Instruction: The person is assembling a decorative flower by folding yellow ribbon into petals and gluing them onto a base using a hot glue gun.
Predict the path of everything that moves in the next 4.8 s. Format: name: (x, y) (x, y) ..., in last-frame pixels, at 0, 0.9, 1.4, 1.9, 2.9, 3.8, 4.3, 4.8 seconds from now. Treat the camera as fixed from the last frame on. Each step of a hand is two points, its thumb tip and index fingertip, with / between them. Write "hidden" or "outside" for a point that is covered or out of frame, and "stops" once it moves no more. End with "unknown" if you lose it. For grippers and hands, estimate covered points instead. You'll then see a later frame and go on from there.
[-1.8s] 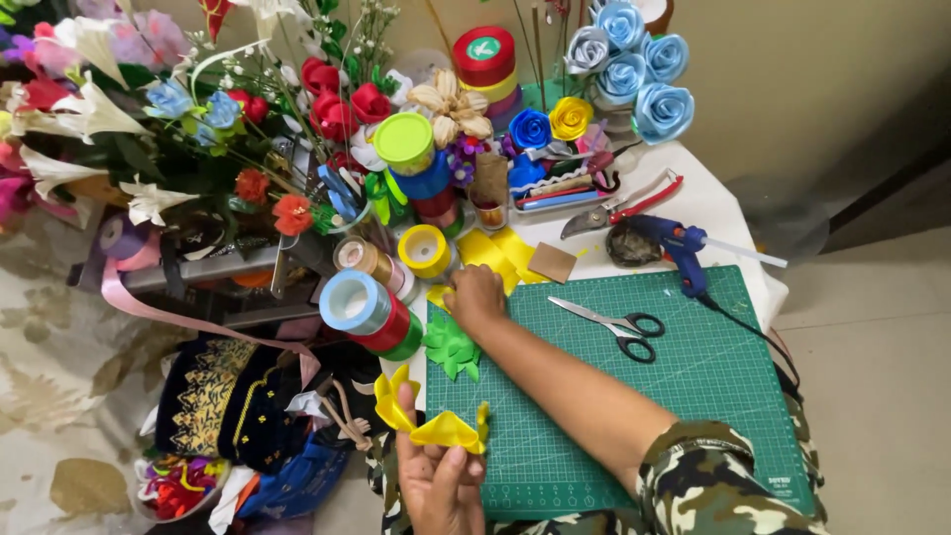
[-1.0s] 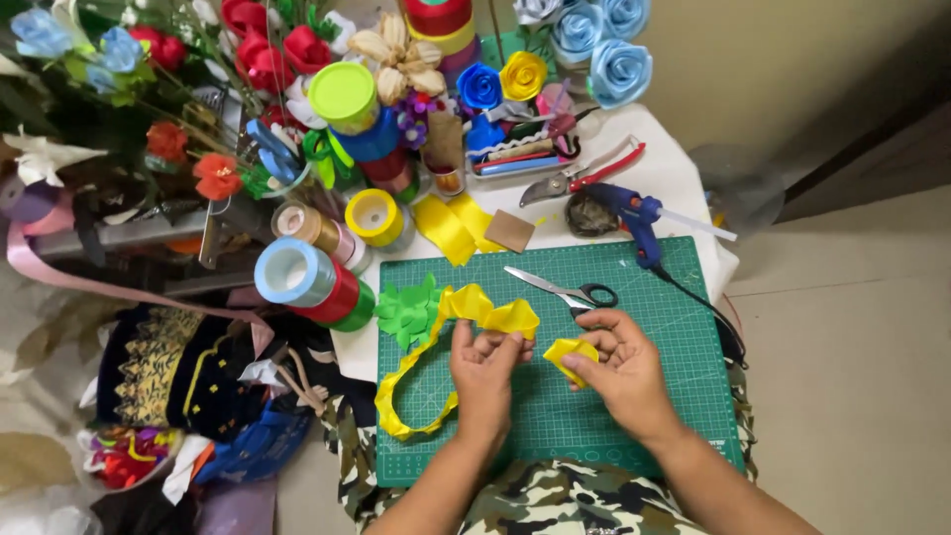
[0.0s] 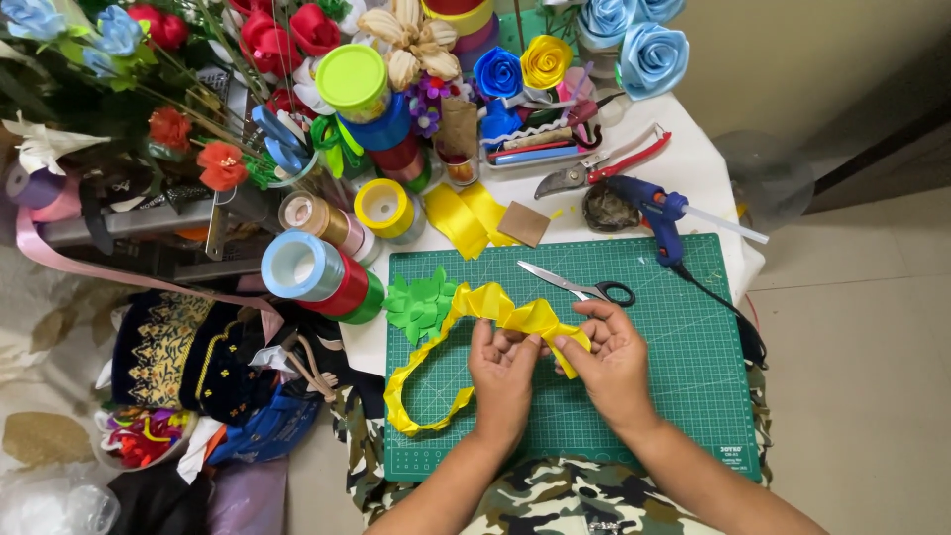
yellow ribbon petal chain: (453, 312) (458, 313) (500, 319) (544, 243) (471, 345) (453, 341) (491, 286) (462, 313)
single folded yellow ribbon petal: (568, 345) (586, 337) (629, 335) (692, 292) hidden hidden hidden hidden
left hand: (537, 336)/(518, 325) (543, 354)/(537, 334) (458, 384)/(432, 347) (451, 332)/(447, 297) (544, 416)/(541, 382) (446, 362)/(412, 323) (488, 311)/(480, 277) (438, 400)/(431, 375)
right hand: (556, 341)/(572, 310) (566, 330)/(564, 326) (610, 323)/(613, 307) (693, 316)/(708, 309) (639, 319)/(644, 289) (554, 264)/(559, 238) (641, 373)/(650, 340) (577, 327)/(564, 300)

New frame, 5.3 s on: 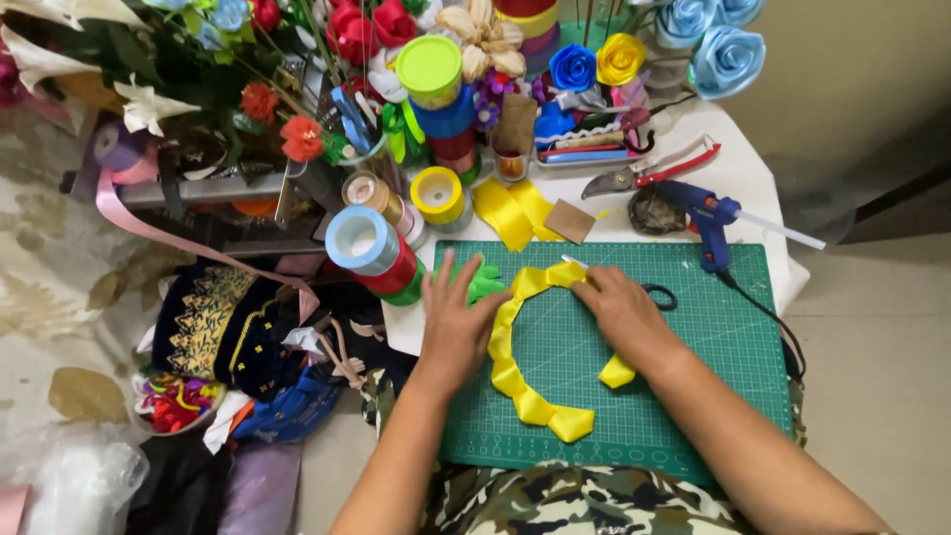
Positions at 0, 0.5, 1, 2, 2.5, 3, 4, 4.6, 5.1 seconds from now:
yellow ribbon petal chain: (504, 320) (526, 283) (528, 285) (550, 268) (550, 268) (550, 268) (566, 264) stops
black-handled scissors: (632, 290) (632, 290) (632, 290) (632, 290) (632, 290) (632, 290) (649, 297) (666, 287) (663, 289)
thin green wire stem: hidden hidden hidden hidden hidden outside hidden (674, 306) (674, 306)
left hand: (496, 307)/(507, 298) (505, 310)/(518, 303) (505, 314)/(505, 288) (253, 94)/(277, 116) (301, 56)/(302, 44) outside (567, 436)/(568, 384) (503, 386)/(492, 365) (488, 387)/(489, 368)
right hand: (595, 295)/(576, 293) (515, 366)/(504, 351) (554, 417)/(541, 401) unknown

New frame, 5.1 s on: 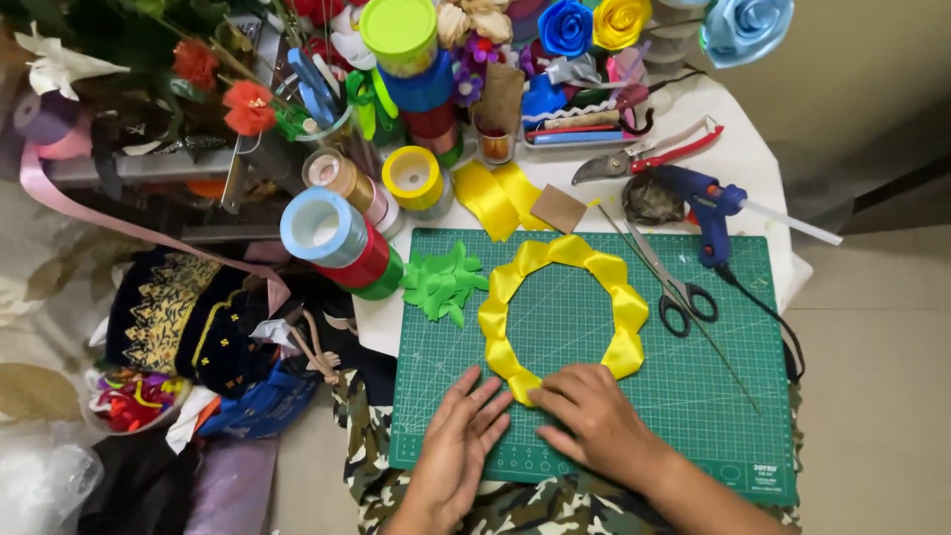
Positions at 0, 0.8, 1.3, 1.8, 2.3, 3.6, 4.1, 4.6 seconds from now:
yellow ribbon petal chain: (565, 250) (544, 246) (558, 239) stops
blue hot glue gun: (709, 199) (709, 199) (750, 201) (635, 390) (607, 391) (614, 370) stops
left hand: (477, 393)/(478, 369) (483, 381)/(468, 352) (496, 358)/(486, 319) (500, 344)/(513, 304) (502, 353)/(517, 312) stops
right hand: (536, 420)/(532, 394) (730, 266)/(765, 240) (724, 213)/(725, 212) (629, 418)/(623, 393) (601, 411)/(604, 399) (607, 391)/(613, 382) stops

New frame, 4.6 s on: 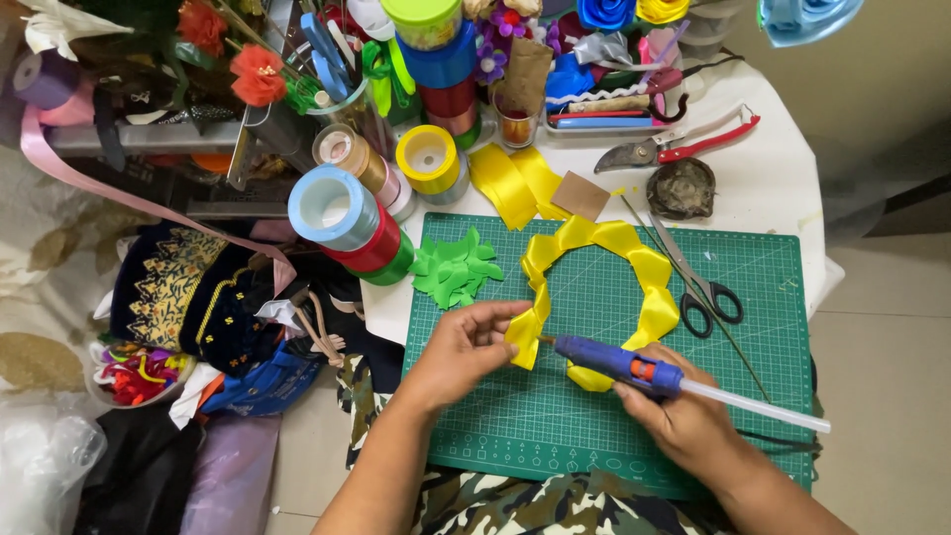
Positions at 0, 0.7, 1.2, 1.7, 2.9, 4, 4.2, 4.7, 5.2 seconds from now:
blue hot glue gun: (627, 367) (744, 199) (747, 206) stops
thin green wire stem: (704, 303) (704, 303) (704, 303) (653, 236) (636, 431) (640, 424) (641, 424) (630, 425) (619, 426)
left hand: (514, 350)/(529, 307) (499, 357)/(504, 316) (493, 354)/(496, 314) (498, 342)/(497, 336) (504, 346)/(503, 343) (492, 339)/(500, 335) (481, 363)/(492, 329) (500, 378)/(476, 323) (492, 371)/(454, 324)
right hand: (619, 388)/(625, 380) (730, 212)/(738, 203) (720, 287)/(725, 286) (678, 257)/(686, 266) (587, 405)/(572, 377) (581, 400)/(563, 373) (578, 400)/(564, 375) (569, 402)/(554, 376) (560, 405)/(543, 379)

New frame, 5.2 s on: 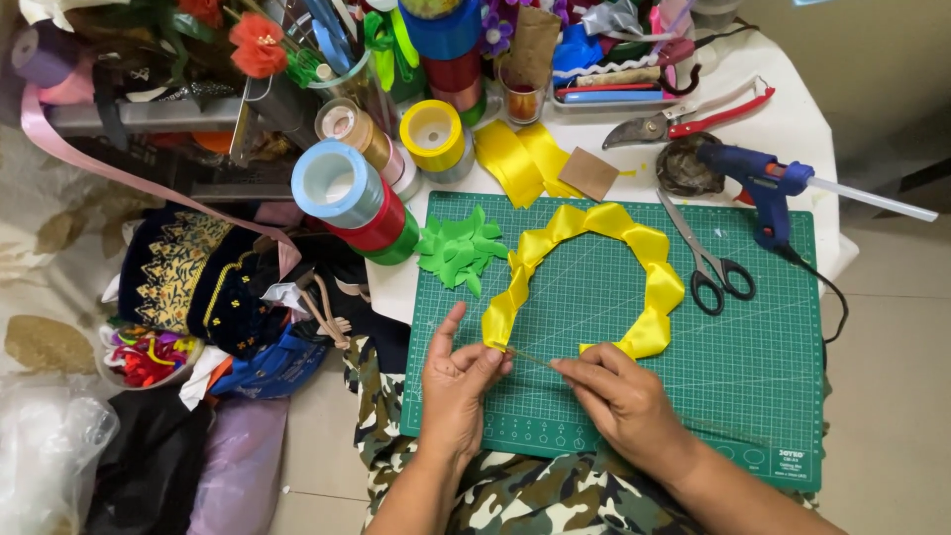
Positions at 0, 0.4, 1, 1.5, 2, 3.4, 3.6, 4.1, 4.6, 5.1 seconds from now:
thin green wire stem: (636, 398) (633, 399) (645, 410) (651, 404) (651, 397) (645, 387) (646, 390) (646, 381) (646, 375) (644, 387)
left hand: (500, 351)/(462, 305) (501, 350)/(447, 300) (511, 360)/(463, 321) (515, 364)/(477, 326) (511, 366)/(475, 326) (507, 370)/(470, 329) stops
right hand: (569, 385)/(552, 358) (565, 387)/(549, 362) (532, 374)/(532, 358) (526, 375)/(529, 366) (529, 376)/(528, 366) (523, 380)/(525, 373) (524, 378)/(528, 377) (521, 378)/(525, 370) (521, 385)/(521, 372) (518, 380)/(521, 378)

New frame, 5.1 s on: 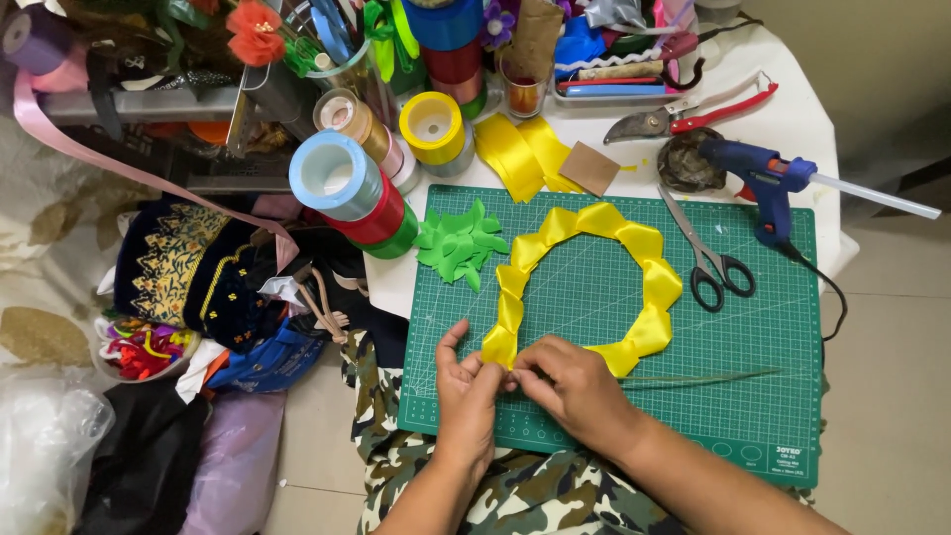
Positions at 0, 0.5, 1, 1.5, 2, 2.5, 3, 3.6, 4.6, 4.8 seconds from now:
thin green wire stem: (642, 382) (643, 386) (645, 379) (640, 388) (645, 390) (649, 390) (650, 394) (653, 404) stops
left hand: (501, 367)/(468, 324) (498, 370)/(462, 322) (503, 366)/(455, 320) (498, 362)/(458, 325) (487, 346)/(501, 348) (510, 350)/(518, 363) (509, 357)/(516, 373) (509, 372)/(515, 376) (507, 365)/(514, 371) (512, 374)/(518, 369)

